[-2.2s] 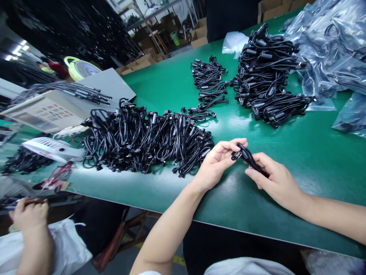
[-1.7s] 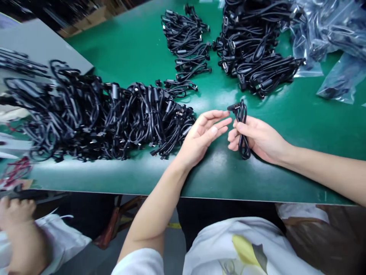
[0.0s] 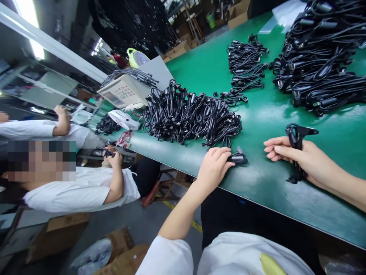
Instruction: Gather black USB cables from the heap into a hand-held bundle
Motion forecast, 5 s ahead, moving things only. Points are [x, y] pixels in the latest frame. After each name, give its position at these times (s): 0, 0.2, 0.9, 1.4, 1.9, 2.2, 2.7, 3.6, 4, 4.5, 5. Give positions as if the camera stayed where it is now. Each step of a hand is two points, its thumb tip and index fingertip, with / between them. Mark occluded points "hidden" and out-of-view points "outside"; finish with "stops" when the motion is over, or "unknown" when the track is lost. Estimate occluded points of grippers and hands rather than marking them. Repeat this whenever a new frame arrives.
bundle of black USB cables: [297, 151] [292, 157] [288, 155] [290, 158] [288, 160] [287, 162] [288, 152] [311, 135] stops
folded black USB cable: [236, 159] [240, 149] [259, 141] [265, 147] [264, 147] [264, 148] [269, 152] [294, 124] [291, 127] stops
left hand: [232, 164]/[233, 159] [240, 152]/[251, 152] [257, 131]/[251, 128] [262, 136]/[257, 131] [262, 134]/[266, 127] [261, 134]/[267, 130] [268, 140]/[274, 136] [271, 149]/[263, 135] [270, 150]/[261, 137] [270, 152]/[262, 143] [272, 151]/[264, 143]
right hand: [271, 147]/[265, 144] [267, 154]/[257, 147] [267, 150]/[261, 151] [268, 157]/[267, 164] [265, 158]/[265, 165] [264, 159]/[266, 166] [266, 150]/[265, 154] [297, 125]/[299, 117] [299, 125]/[299, 119] [297, 127]/[298, 120] [296, 128]/[296, 121]

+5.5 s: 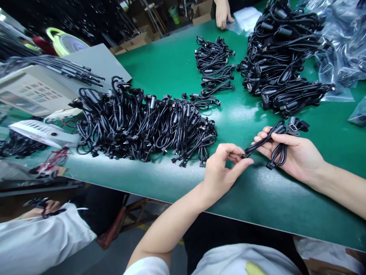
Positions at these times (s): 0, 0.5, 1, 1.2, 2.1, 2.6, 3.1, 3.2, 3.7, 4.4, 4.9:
bundle of black USB cables: [283, 144] [281, 145] [265, 164] [283, 155] [277, 153] [276, 152] [276, 153] [275, 152] [275, 153] [278, 168] [275, 170]
folded black USB cable: [265, 140] [263, 143] [246, 169] [249, 164] [250, 160] [250, 160] [250, 161] [250, 161] [252, 162] [271, 176] hidden
left hand: [252, 163]/[240, 154] [261, 175]/[256, 158] [268, 189]/[253, 173] [267, 172]/[254, 162] [262, 168]/[251, 159] [260, 167]/[250, 161] [261, 167]/[250, 162] [259, 168]/[250, 161] [260, 168]/[251, 162] [254, 190]/[254, 174] [193, 128]/[195, 121]
right hand: [269, 135]/[266, 129] [266, 135]/[262, 129] [243, 169]/[246, 171] [255, 155]/[248, 150] [254, 162]/[249, 157] [254, 162]/[248, 157] [255, 160]/[248, 158] [255, 160]/[249, 159] [254, 161]/[253, 159] [255, 154]/[248, 157] [251, 162]/[245, 160]

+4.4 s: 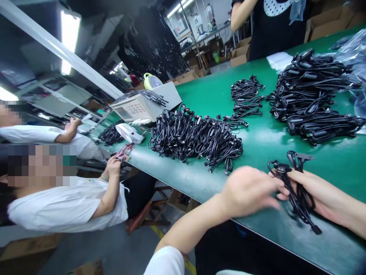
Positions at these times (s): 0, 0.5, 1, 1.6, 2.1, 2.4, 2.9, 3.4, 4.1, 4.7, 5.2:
bundle of black USB cables: [300, 189] [295, 188] [294, 186] [294, 184] [293, 184] [293, 185] [297, 172] [302, 163] [287, 170] [275, 175] [297, 167]
folded black USB cable: hidden [224, 134] [260, 163] [265, 164] [265, 164] [261, 166] [281, 170] [287, 161] hidden hidden [285, 158]
left hand: [272, 198]/[273, 185] [227, 141]/[229, 136] [259, 154]/[255, 146] [257, 155]/[252, 151] [258, 155]/[249, 149] [253, 153]/[248, 148] [273, 173]/[269, 162] [281, 188]/[283, 183] unknown
right hand: [276, 171]/[270, 174] [271, 176]/[266, 175] [267, 179]/[280, 193] [270, 175]/[270, 184] [269, 178]/[276, 186] [270, 176]/[271, 181] [280, 161]/[277, 164] [291, 151]/[285, 152] unknown

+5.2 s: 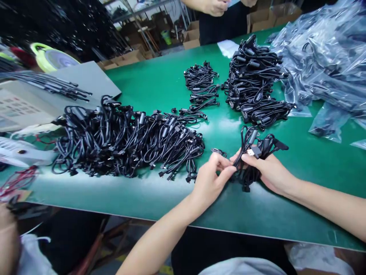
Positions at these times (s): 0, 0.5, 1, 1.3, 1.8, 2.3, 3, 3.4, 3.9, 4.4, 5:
bundle of black USB cables: [254, 157] [241, 170] [247, 163] [257, 154] [248, 176] [246, 172] [246, 173] [247, 172] [249, 170] [248, 170] [251, 158]
folded black USB cable: [244, 149] [227, 164] hidden hidden hidden hidden hidden hidden hidden hidden hidden
folded black USB cable: [218, 154] [218, 155] [217, 156] [217, 156] [222, 165] [228, 168] [228, 168] [227, 167] [230, 176] [232, 175] [239, 158]
left hand: [236, 167]/[227, 170] [229, 157]/[218, 162] [222, 157]/[221, 156] [218, 166]/[217, 153] [217, 154]/[217, 154] [221, 157]/[222, 158] [221, 157]/[215, 151] [219, 154]/[215, 152] [217, 152]/[227, 147] [218, 153]/[227, 146] [233, 166]/[231, 152]
right hand: [241, 158]/[239, 160] [237, 179]/[236, 177] [235, 171]/[236, 165] [240, 157]/[243, 152] [229, 180]/[223, 166] [230, 178]/[232, 180] [231, 178]/[231, 177] [230, 179]/[234, 180] [232, 175]/[235, 173] [231, 176]/[234, 173] [238, 157]/[237, 153]

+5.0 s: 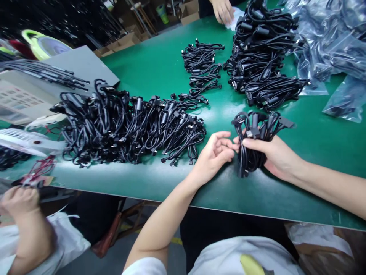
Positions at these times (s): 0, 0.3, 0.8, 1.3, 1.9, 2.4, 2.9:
bundle of black USB cables: [253, 141] [265, 128] [259, 131] [252, 135] [176, 92] [182, 77] [184, 53]
folded black USB cable: [241, 144] [250, 132] [247, 135] [249, 137] hidden hidden hidden
left hand: [234, 150]/[233, 137] [250, 168]/[241, 162] [238, 153]/[243, 166] [244, 163]/[242, 165] [218, 143]/[211, 131] [223, 144]/[215, 132] [225, 145]/[218, 134]
right hand: [240, 141]/[239, 137] [249, 126]/[250, 122] [246, 129]/[247, 127] [248, 133]/[247, 128] [183, 97]/[185, 83] [193, 90]/[189, 78] [194, 55]/[195, 48]

